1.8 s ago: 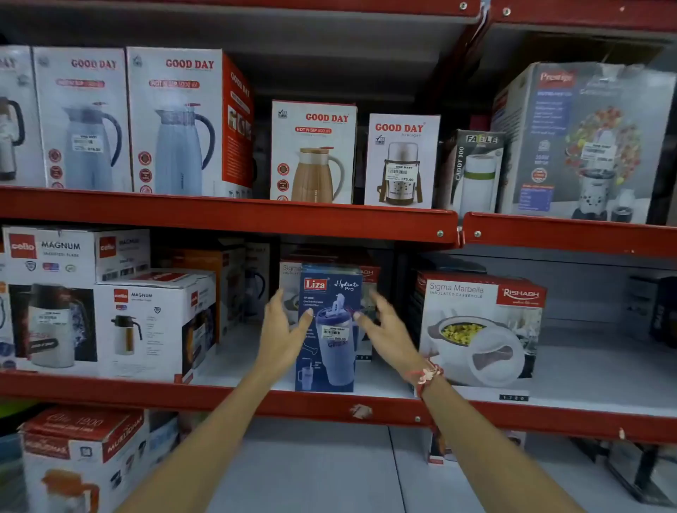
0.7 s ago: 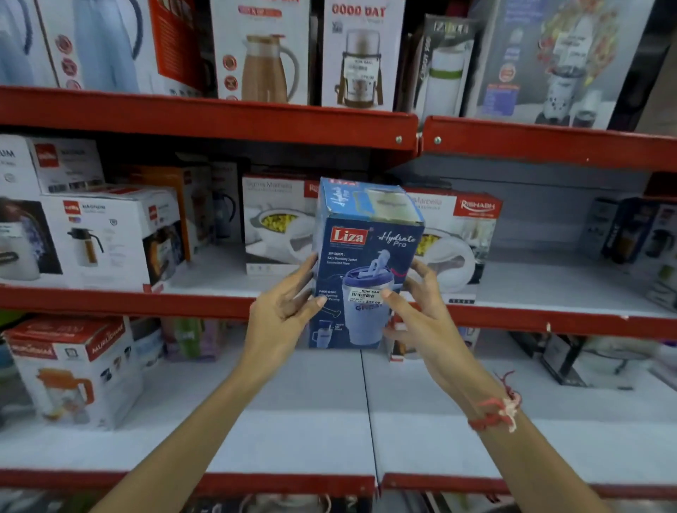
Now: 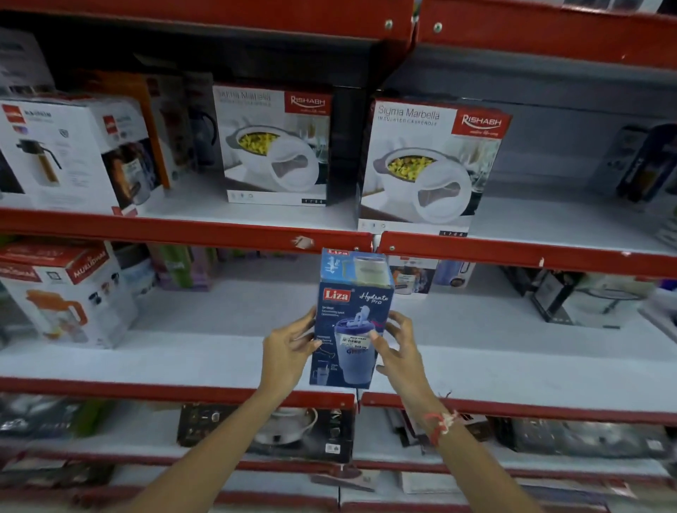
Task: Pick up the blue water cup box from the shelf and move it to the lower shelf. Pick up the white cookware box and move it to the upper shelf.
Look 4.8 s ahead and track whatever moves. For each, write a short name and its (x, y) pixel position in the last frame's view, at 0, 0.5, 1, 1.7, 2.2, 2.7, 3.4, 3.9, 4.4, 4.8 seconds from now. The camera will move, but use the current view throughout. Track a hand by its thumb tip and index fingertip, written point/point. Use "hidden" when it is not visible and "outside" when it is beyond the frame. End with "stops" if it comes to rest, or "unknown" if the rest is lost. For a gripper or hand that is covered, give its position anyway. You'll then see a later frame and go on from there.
blue Liza water cup box: (350, 320) (342, 325) (336, 326) (336, 317) stops
white Rishabh casserole box: (431, 168) (431, 168) (431, 168) (431, 168) (424, 170) (402, 159) (318, 157) (254, 147) (252, 161) (256, 163)
left hand: (319, 341)/(310, 308) (318, 340)/(310, 323) (318, 352)/(308, 326) (366, 183)/(352, 160) (379, 171)/(362, 149) (340, 160)/(332, 129) (241, 166)/(236, 127) (200, 158)/(191, 126) (204, 169)/(194, 140) (209, 176)/(194, 146)
right hand: (370, 330)/(384, 312) (355, 335)/(366, 321) (351, 342)/(362, 325) (448, 187)/(456, 167) (468, 173)/(472, 166) (471, 164)/(485, 137) (397, 167)/(415, 134) (303, 157)/(320, 130) (302, 173)/(321, 151) (305, 173)/(324, 151)

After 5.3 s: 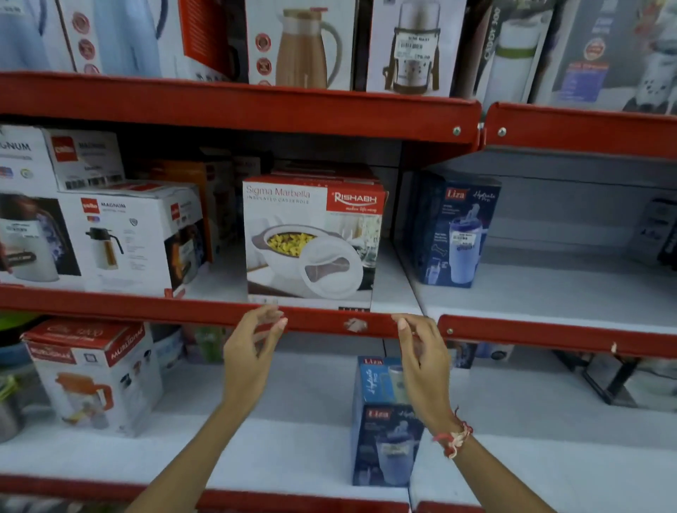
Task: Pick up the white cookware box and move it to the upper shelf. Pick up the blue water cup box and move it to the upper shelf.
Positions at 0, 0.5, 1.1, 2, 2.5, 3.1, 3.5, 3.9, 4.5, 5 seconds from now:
blue Liza water cup box: (386, 425) (386, 425) (400, 423) (513, 276) (519, 260) (496, 249) (477, 256) (481, 255) (503, 257) (503, 257)
left hand: (282, 322)/(280, 309) (369, 436)/(347, 400) (374, 429)/(368, 403) (487, 234)/(483, 217) (509, 232)/(478, 207) (490, 221)/(474, 211) (470, 230)/(458, 220) (471, 235)/(446, 219) (324, 232)/(290, 212) (275, 229)/(264, 234)
right hand: (402, 324)/(394, 316) (411, 427)/(426, 400) (424, 433)/(430, 399) (585, 257)/(555, 217) (580, 248)/(565, 215) (539, 232)/(525, 219) (513, 240)/(504, 232) (512, 241)/(517, 224) (418, 250)/(424, 232) (374, 250)/(388, 227)

